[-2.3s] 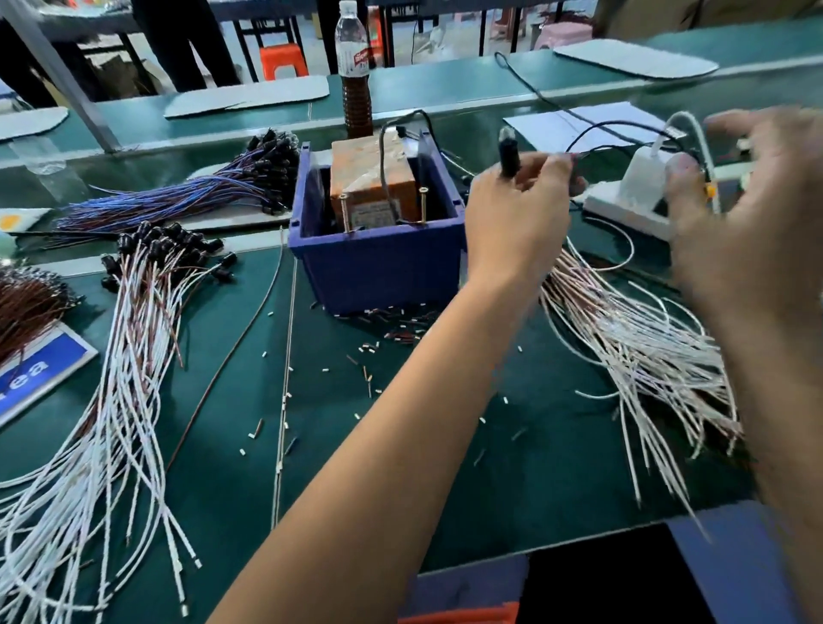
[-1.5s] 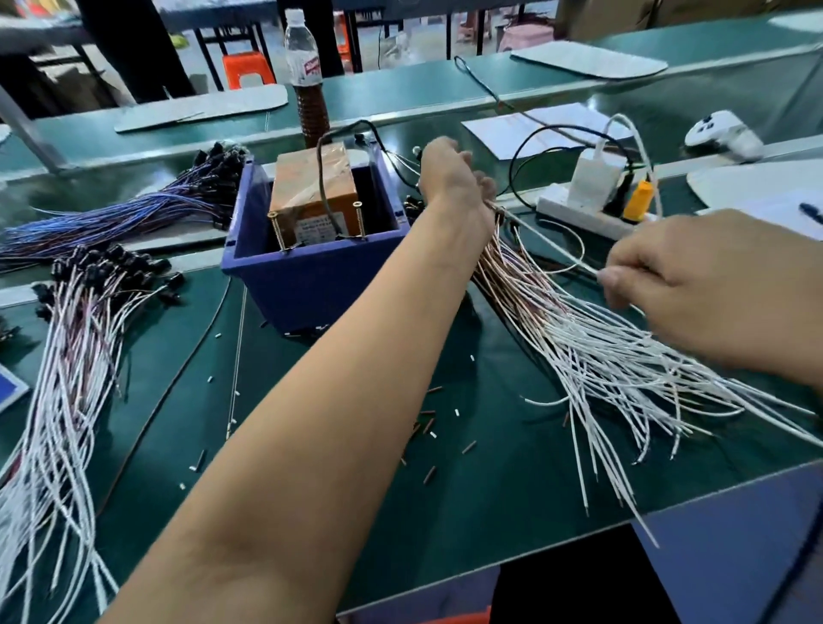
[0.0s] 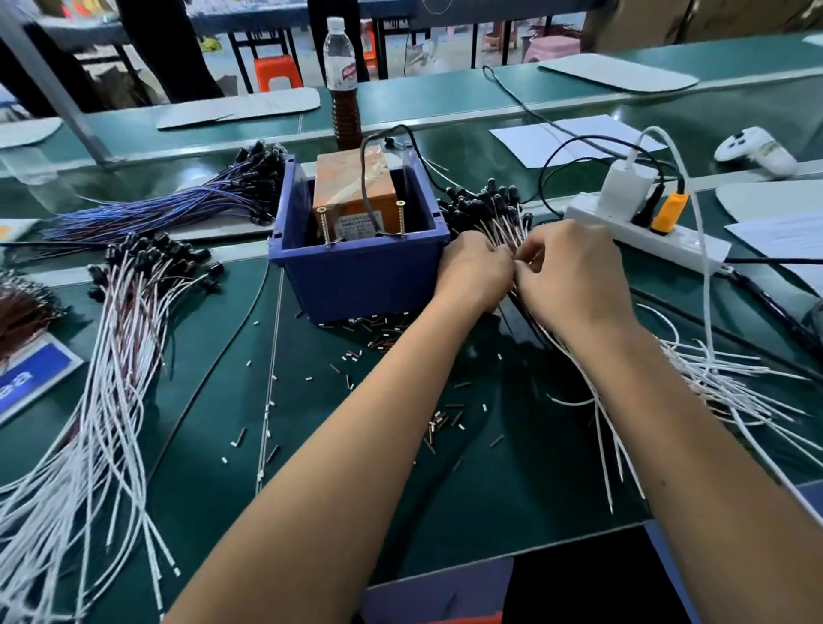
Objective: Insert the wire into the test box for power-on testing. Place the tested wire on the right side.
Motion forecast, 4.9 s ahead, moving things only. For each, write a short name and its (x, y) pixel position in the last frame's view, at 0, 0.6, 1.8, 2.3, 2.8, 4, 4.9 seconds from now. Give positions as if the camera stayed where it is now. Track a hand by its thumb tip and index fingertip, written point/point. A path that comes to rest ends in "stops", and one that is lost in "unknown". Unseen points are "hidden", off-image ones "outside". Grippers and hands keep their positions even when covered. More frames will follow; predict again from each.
white and brown wire with black bulb socket: hidden hidden (200, 231) hidden hidden (369, 299) (346, 328)
left hand: (499, 250)/(502, 274) (192, 312)/(181, 306) (190, 246)/(192, 255) unknown
right hand: (519, 261)/(517, 260) (256, 363)/(256, 368) (203, 338)/(205, 345) unknown

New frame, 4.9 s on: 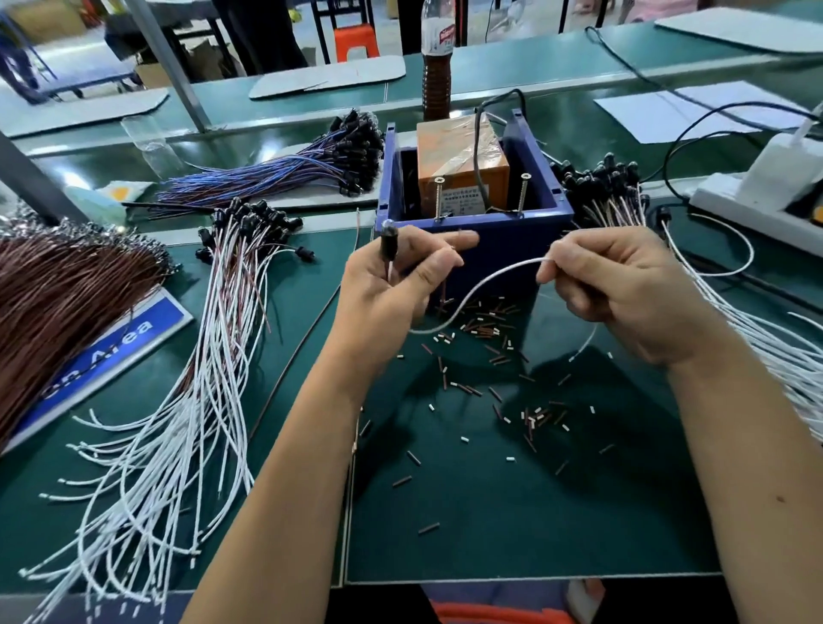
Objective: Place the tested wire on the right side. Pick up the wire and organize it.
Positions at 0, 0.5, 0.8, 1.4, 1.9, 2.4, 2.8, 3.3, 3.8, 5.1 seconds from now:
white and brown wire with black bulb socket: (453, 309) (447, 283) (442, 299) (458, 291) (466, 278) (467, 291) (472, 294) (486, 301) (488, 300) (454, 314)
left hand: (445, 258)/(447, 272) (457, 263)/(466, 279) (446, 270)/(441, 283) (490, 285)/(497, 292) (472, 266)/(481, 270) (462, 257)/(476, 252) (459, 255)/(476, 252) (486, 273)/(505, 282) (481, 274)/(492, 287) (432, 239)/(432, 241)
right hand: (554, 249)/(539, 281) (538, 249)/(533, 253) (522, 286)/(506, 287) (485, 300)/(480, 302) (512, 275)/(505, 284) (498, 299)/(488, 301) (484, 285)/(476, 297) (484, 284)/(482, 311) (492, 274)/(503, 236) (548, 220)/(540, 208)

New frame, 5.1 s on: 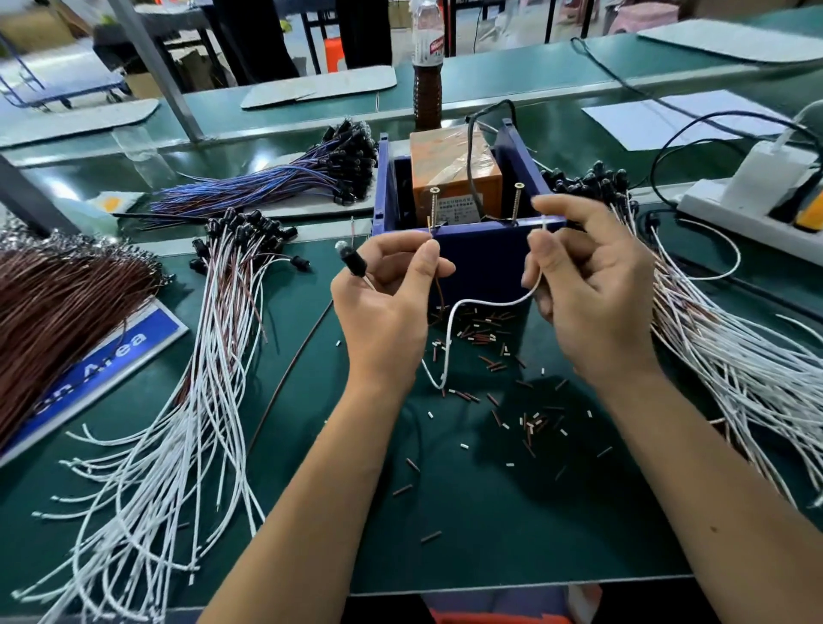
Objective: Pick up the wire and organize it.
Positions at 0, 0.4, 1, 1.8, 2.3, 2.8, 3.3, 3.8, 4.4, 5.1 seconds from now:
white and brown wire with black bulb socket: (450, 322) (455, 307) (457, 307) (457, 310) (459, 312) (474, 309) (700, 225) (704, 212) (737, 295) hidden
left hand: (427, 248)/(428, 249) (415, 235)/(417, 235) (421, 244)/(422, 235) (424, 242)/(422, 230) (423, 243)/(424, 232) (421, 244)/(427, 230) (668, 182)/(684, 187) (641, 127)/(696, 131) (596, 163)/(606, 199) (615, 227)/(615, 235)
right hand: (541, 228)/(533, 216) (552, 215)/(542, 225) (545, 221)/(530, 212) (540, 225)/(525, 216) (538, 225)/(522, 216) (545, 227)/(532, 217) outside (729, 224)/(720, 245) (821, 308)/outside (651, 274)/(664, 261)

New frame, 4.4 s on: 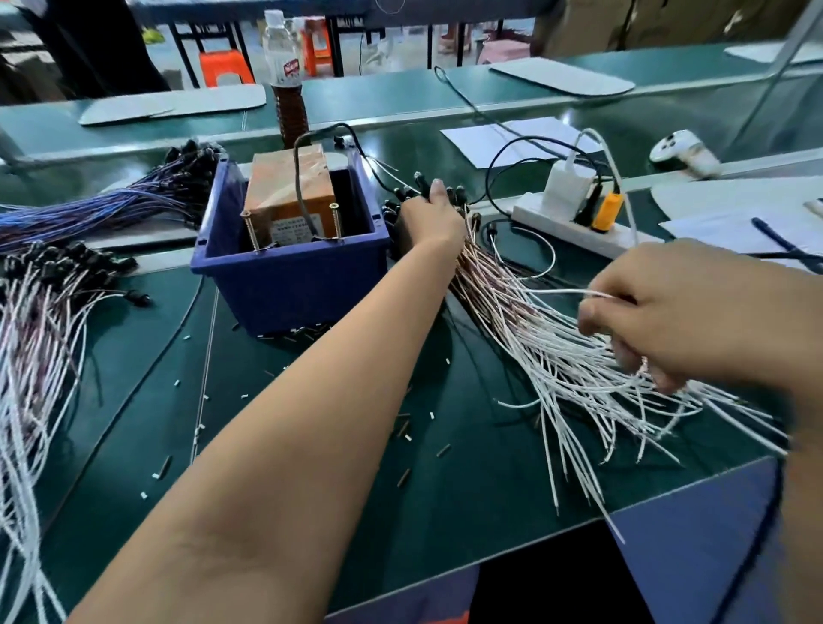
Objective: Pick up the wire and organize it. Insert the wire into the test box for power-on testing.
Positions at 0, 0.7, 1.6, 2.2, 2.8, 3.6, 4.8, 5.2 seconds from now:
white and brown wire with black bulb socket: hidden hidden hidden hidden hidden (171, 327) (246, 322) (285, 321)
left hand: (430, 181)/(443, 213) (452, 238)/(456, 245) (446, 282)/(465, 291) (79, 325)/(40, 310) (117, 265)/(105, 266) (192, 242)/(209, 255) (237, 270)/(226, 300) (297, 328)/(302, 329)
right hand: (581, 297)/(595, 339) (483, 278)/(494, 266) (465, 253)/(449, 243) (160, 385)/(158, 391) (130, 368)/(135, 374) (199, 274)/(181, 290) (288, 282)/(305, 293) (307, 312)/(311, 314)

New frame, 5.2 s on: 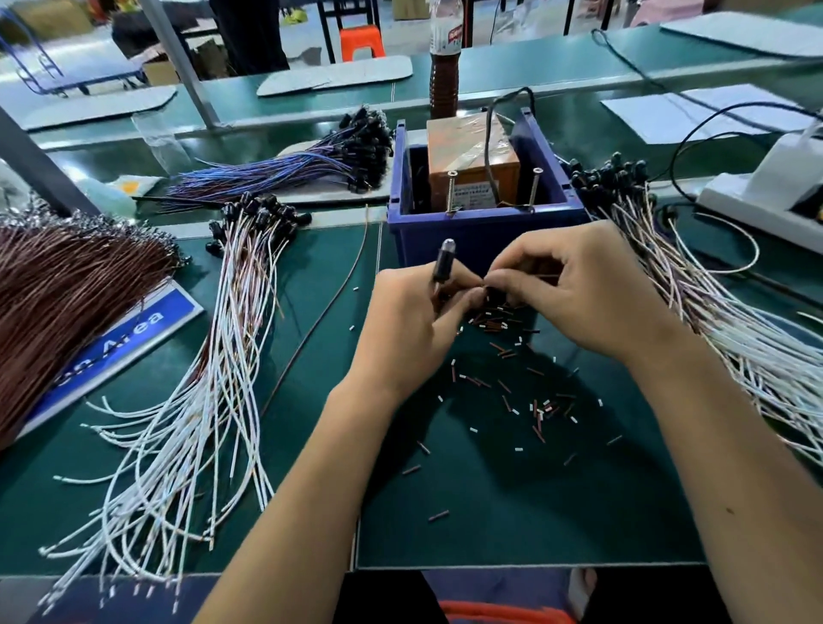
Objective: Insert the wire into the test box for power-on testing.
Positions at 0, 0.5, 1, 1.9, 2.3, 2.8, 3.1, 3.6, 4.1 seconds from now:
white and brown wire with black bulb socket: (463, 283) (465, 289) (467, 292) (475, 274) (494, 291) (459, 332) (460, 334) (437, 345) (460, 356)
left hand: (471, 292)/(476, 293) (474, 298)/(474, 301) (451, 291)/(451, 294) (462, 279)/(462, 282) (475, 298)/(476, 301) (463, 245)/(475, 245) (475, 255)/(486, 263) (472, 280)/(485, 290) (475, 266)/(483, 272)
right hand: (490, 276)/(492, 280) (490, 290)/(486, 290) (528, 246)/(533, 255) (620, 190)/(583, 226) (616, 195)/(576, 202) (483, 284)/(480, 297) (472, 311)/(469, 324) (501, 269)/(494, 282) (476, 285)/(474, 313)

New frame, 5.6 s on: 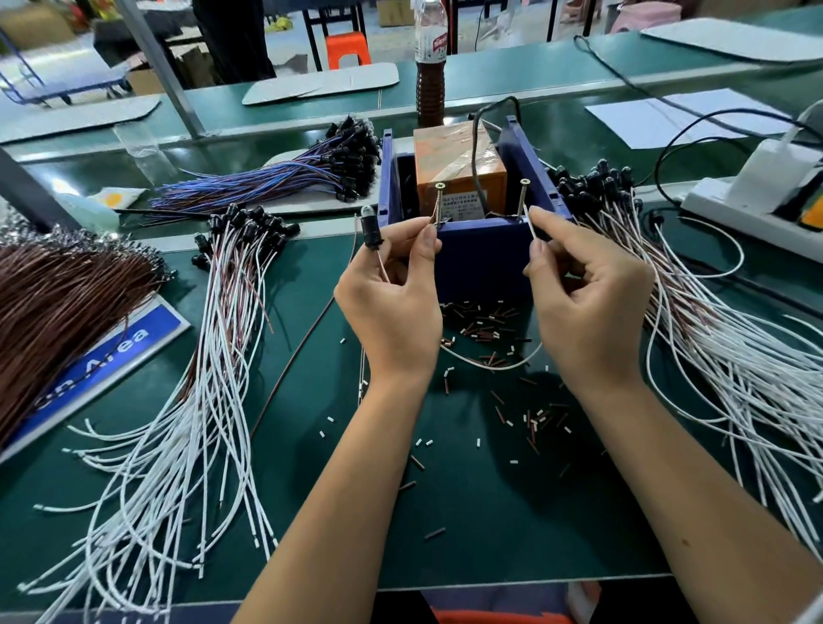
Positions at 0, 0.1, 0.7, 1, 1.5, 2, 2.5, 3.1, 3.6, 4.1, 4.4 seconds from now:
white and brown wire with black bulb socket: (463, 358) (463, 358) (463, 361) (464, 362) (465, 362) (465, 361) (657, 204) (701, 228) (770, 164) (668, 280) hidden
left hand: (422, 233)/(423, 231) (420, 233)/(422, 232) (419, 243)/(424, 226) (420, 240)/(423, 225) (422, 239)/(423, 223) (421, 241)/(423, 226) (664, 184)/(682, 173) (678, 142)/(732, 147) (626, 103)/(698, 123) (648, 225)/(631, 230) (637, 237)/(620, 239)
right hand: (547, 237)/(543, 206) (545, 239)/(539, 206) (546, 246)/(533, 212) (550, 245)/(530, 217) (548, 245)/(529, 216) (557, 245)/(538, 218) (786, 200)/(776, 197) (693, 246)/(703, 270) outside (697, 327)/(723, 340) (679, 303)/(708, 317)

